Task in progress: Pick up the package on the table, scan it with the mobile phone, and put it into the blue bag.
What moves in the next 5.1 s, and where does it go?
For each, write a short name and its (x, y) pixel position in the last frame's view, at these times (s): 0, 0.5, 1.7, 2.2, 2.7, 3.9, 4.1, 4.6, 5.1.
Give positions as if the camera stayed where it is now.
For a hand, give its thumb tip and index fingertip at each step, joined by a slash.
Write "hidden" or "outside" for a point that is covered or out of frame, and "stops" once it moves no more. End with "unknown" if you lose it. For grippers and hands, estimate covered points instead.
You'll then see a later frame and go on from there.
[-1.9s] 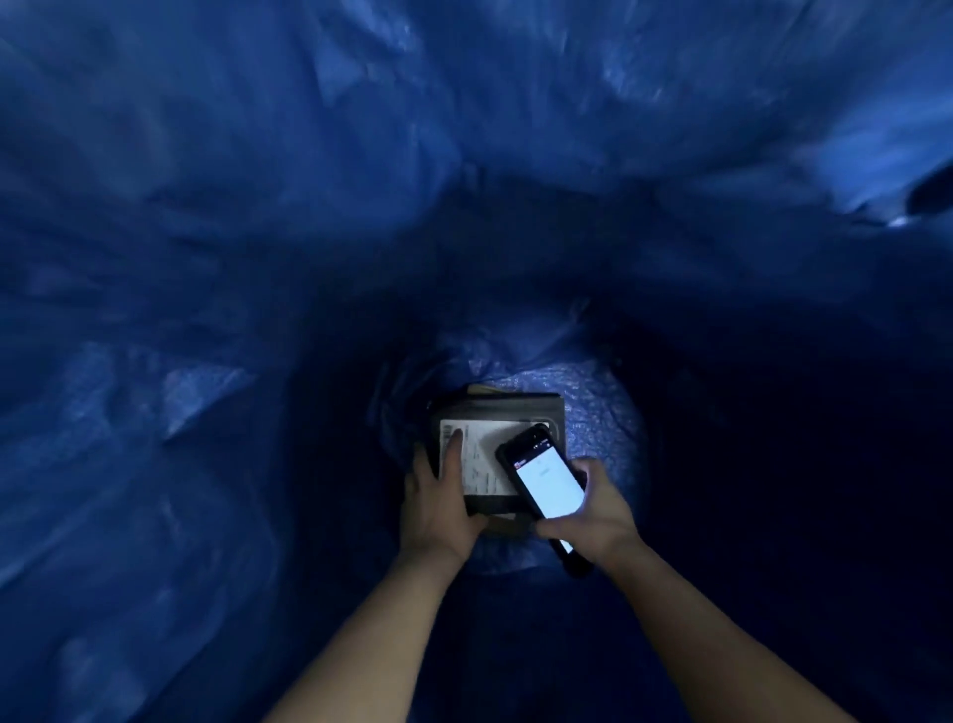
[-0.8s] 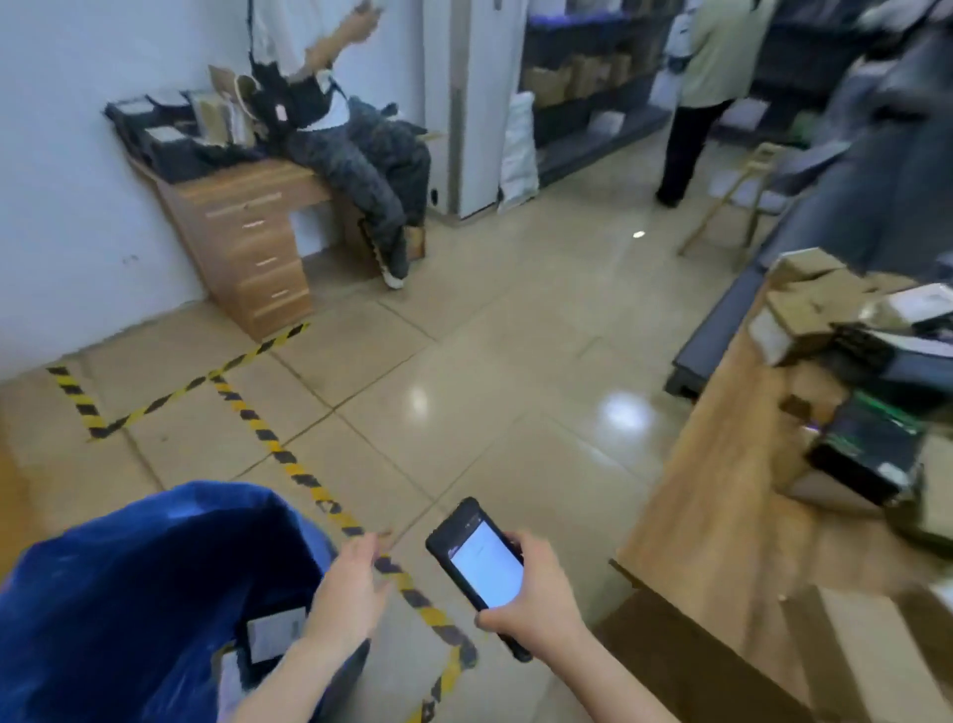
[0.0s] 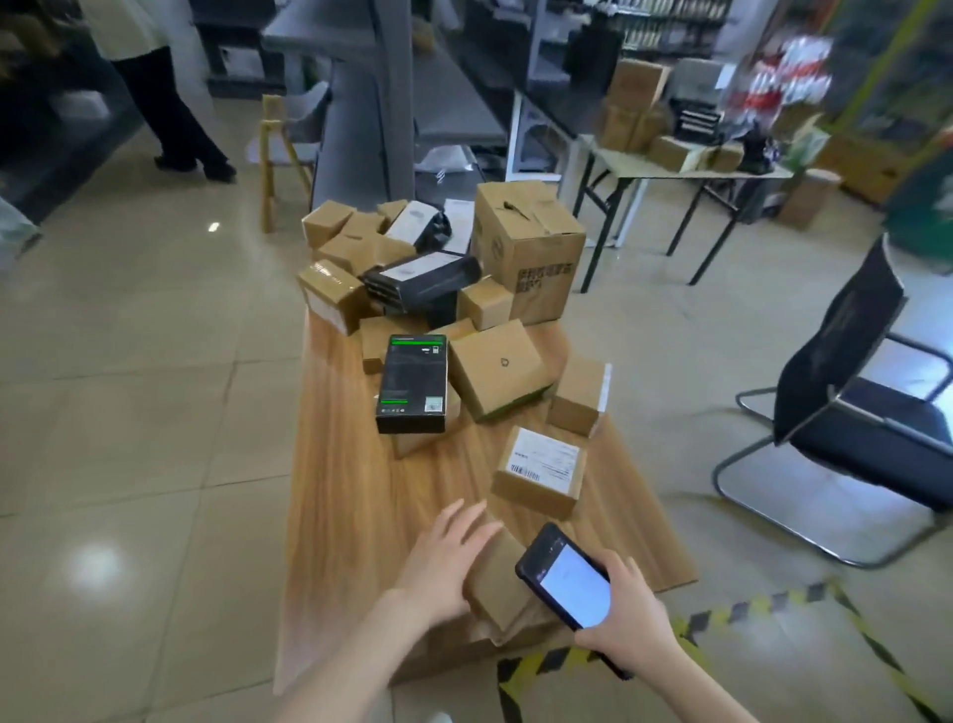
black mobile phone: (570, 584) (579, 573) (553, 554) (528, 524) (514, 543) outside outside outside outside
small cardboard box with white label: (502, 581) (477, 551) (452, 528) (442, 525) (418, 552) outside outside outside outside
left hand: (480, 598)/(500, 517) (472, 580)/(467, 501) (454, 577)/(415, 505) (423, 579)/(410, 489) (386, 608)/(377, 507) outside unknown
right hand: (561, 629)/(588, 549) (575, 616)/(596, 543) (552, 597)/(557, 518) (539, 547)/(518, 473) (525, 561)/(502, 490) outside outside outside outside

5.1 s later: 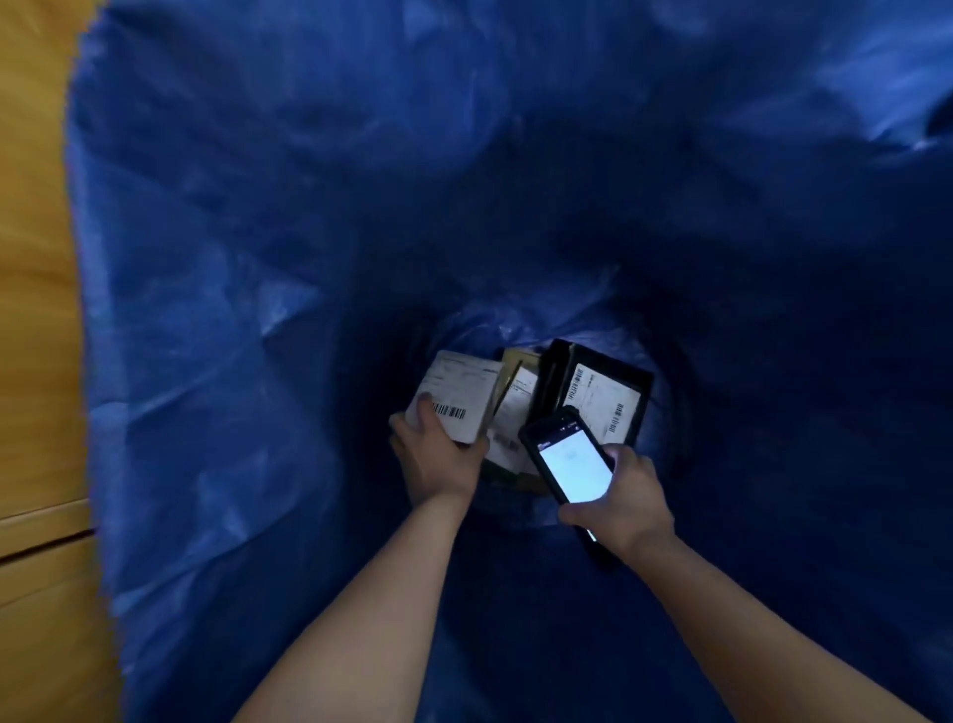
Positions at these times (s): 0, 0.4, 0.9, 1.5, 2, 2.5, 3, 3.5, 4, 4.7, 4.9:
black mobile phone: (573, 467) (575, 461) (719, 617) hidden hidden hidden hidden hidden hidden hidden hidden
left hand: (485, 431)/(428, 392) (492, 440)/(436, 383) (522, 506)/(476, 423) unknown
right hand: (559, 514)/(601, 452) (563, 503)/(599, 443) outside/(748, 567) unknown

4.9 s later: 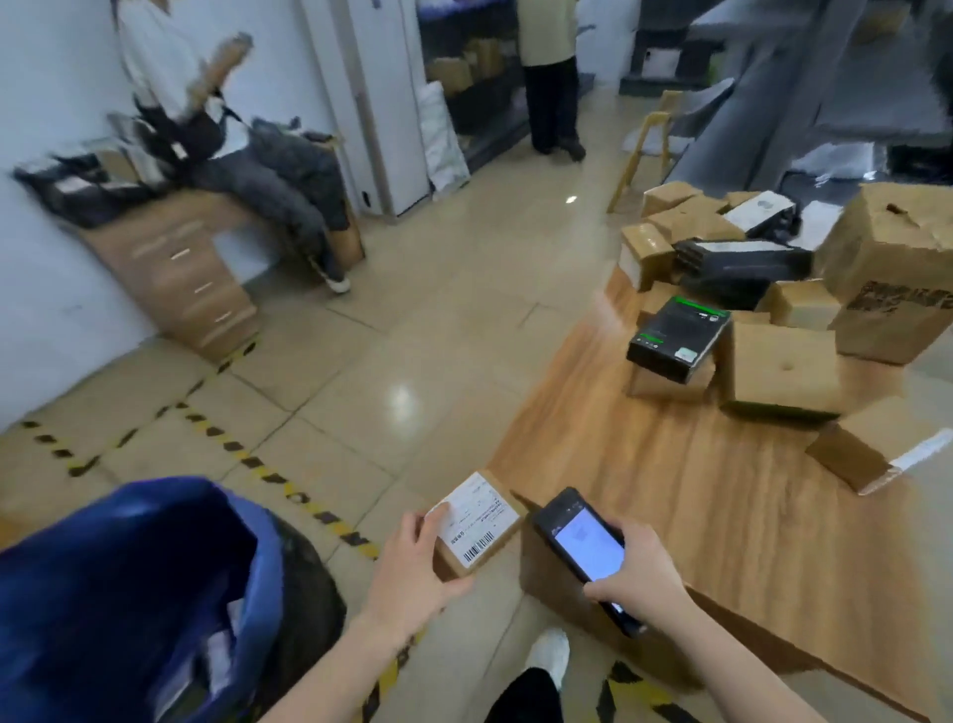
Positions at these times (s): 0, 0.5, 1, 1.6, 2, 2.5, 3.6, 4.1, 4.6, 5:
black mobile phone: (585, 544) (292, 605) (129, 587) (214, 624) (211, 620) (158, 563) (788, 548) outside outside outside
small brown box with white label: (476, 522) (128, 716) (68, 668) (166, 658) (155, 665) stops
left hand: (481, 579)/(447, 505) outside (75, 672)/(20, 684) (173, 654)/(140, 666) (178, 662)/(142, 669) (121, 605)/(104, 597) (657, 487)/(664, 452) (860, 462)/(853, 418) (920, 469)/(907, 422) (881, 453)/(875, 420)
right hand: (578, 587)/(604, 520) (293, 655)/(306, 578) (116, 616)/(145, 576) (208, 643)/(228, 611) (204, 638)/(224, 607) (140, 591)/(174, 552) (748, 564)/(823, 545) (918, 560)/outside outside outside

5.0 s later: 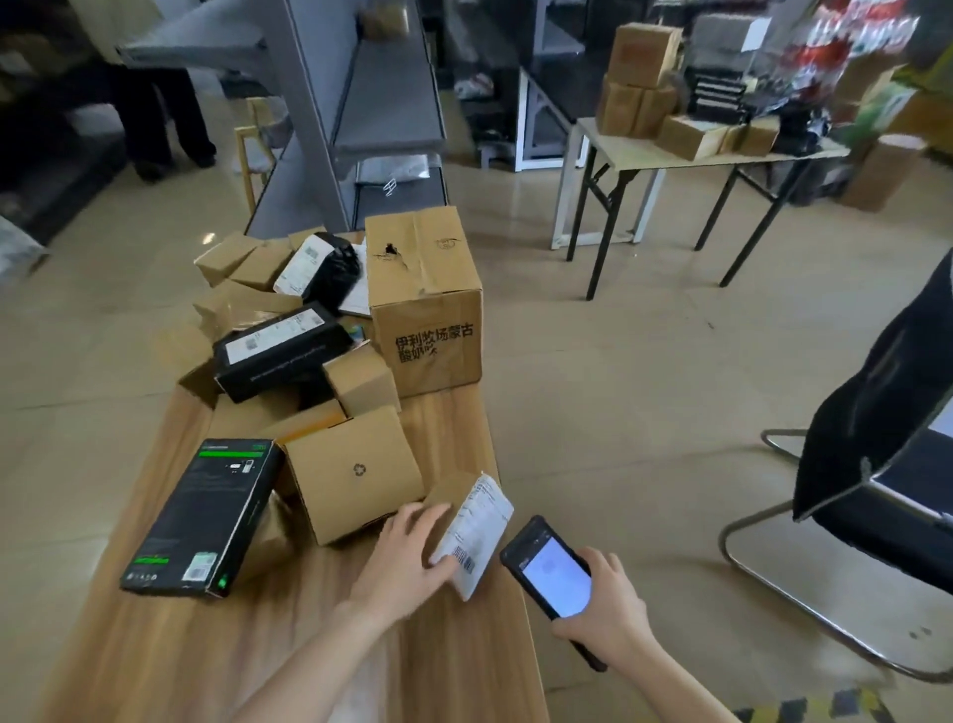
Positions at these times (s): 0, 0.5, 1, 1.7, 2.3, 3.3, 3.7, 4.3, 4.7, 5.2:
black mobile phone: (552, 577) (514, 577) (485, 575) (396, 703) outside outside outside outside outside outside
small cardboard box with white label: (469, 531) (435, 525) (412, 558) (334, 656) outside outside outside outside stops
left hand: (450, 552)/(443, 502) (440, 570)/(405, 518) (379, 606)/(378, 522) (290, 716)/(296, 612) outside unknown
right hand: (553, 623)/(573, 549) (520, 629)/(527, 553) (515, 609)/(492, 537) outside/(415, 647) outside outside outside outside outside outside

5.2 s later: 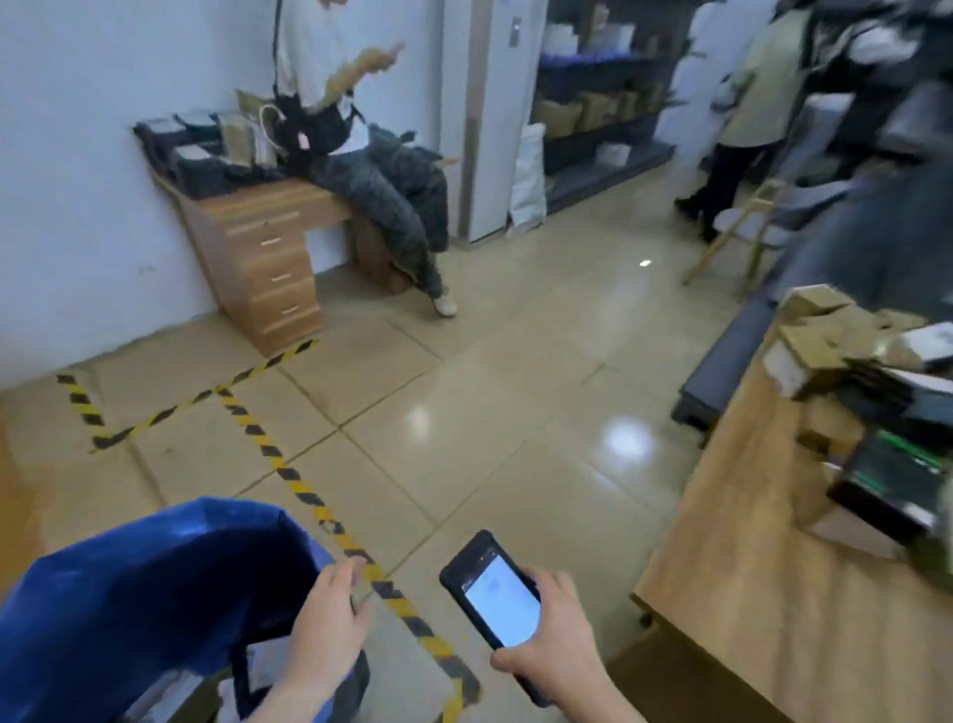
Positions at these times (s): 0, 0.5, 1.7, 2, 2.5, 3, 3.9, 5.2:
black mobile phone: (497, 601) outside outside outside outside outside (939, 654) outside
black box with green stripes: (890, 482) (890, 482) (882, 500) (834, 576) (827, 604) (817, 637) (814, 614) outside
left hand: (370, 596)/(365, 562) (790, 643)/(792, 585) (928, 541)/(877, 497) (848, 596)/(827, 565) (817, 606)/(822, 583) (805, 607)/(791, 584) (792, 655)/(773, 557) outside
right hand: (487, 651)/(512, 569) outside outside outside outside outside outside/(941, 606) outside

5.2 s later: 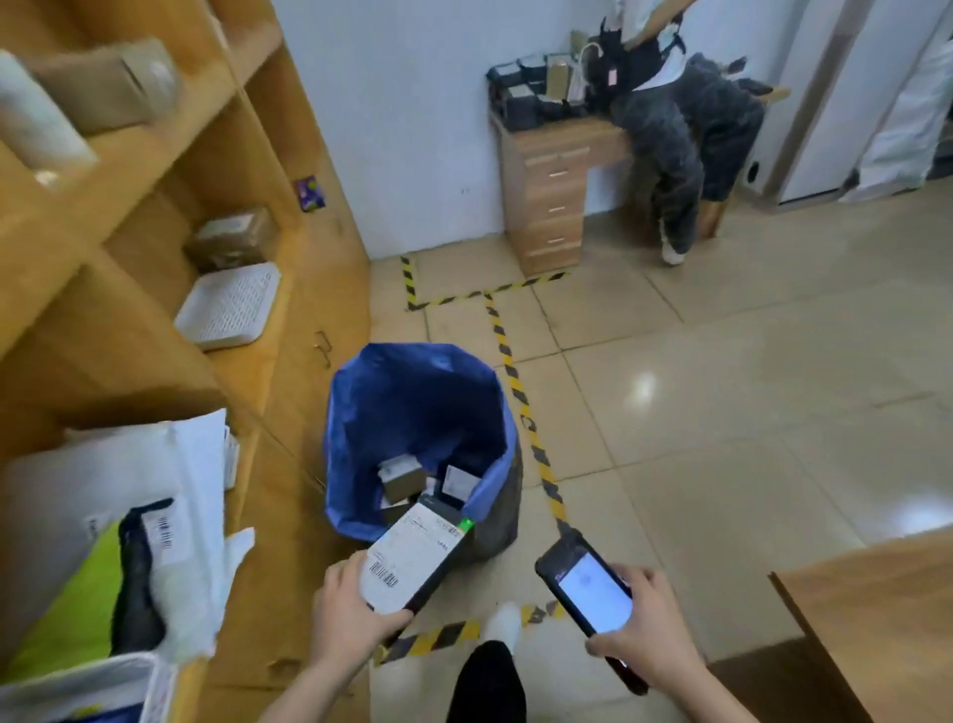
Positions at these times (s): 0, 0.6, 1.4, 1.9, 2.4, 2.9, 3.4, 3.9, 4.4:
black mobile phone: (590, 593) (434, 435) (455, 482) (449, 442) (553, 421) outside outside outside outside
black box with green stripes: (412, 558) (378, 412) (420, 448) (448, 416) hidden hidden hidden hidden hidden
left hand: (415, 617)/(374, 556) (390, 457)/(363, 444) (435, 475)/(412, 468) (411, 459)/(406, 452) (483, 409)/(486, 396) (762, 554)/(826, 514) outside outside outside
right hand: (582, 645)/(605, 570) (416, 448)/(440, 437) (444, 489)/(466, 480) (434, 451)/(455, 443) (533, 435)/(570, 415) outside outside outside outside

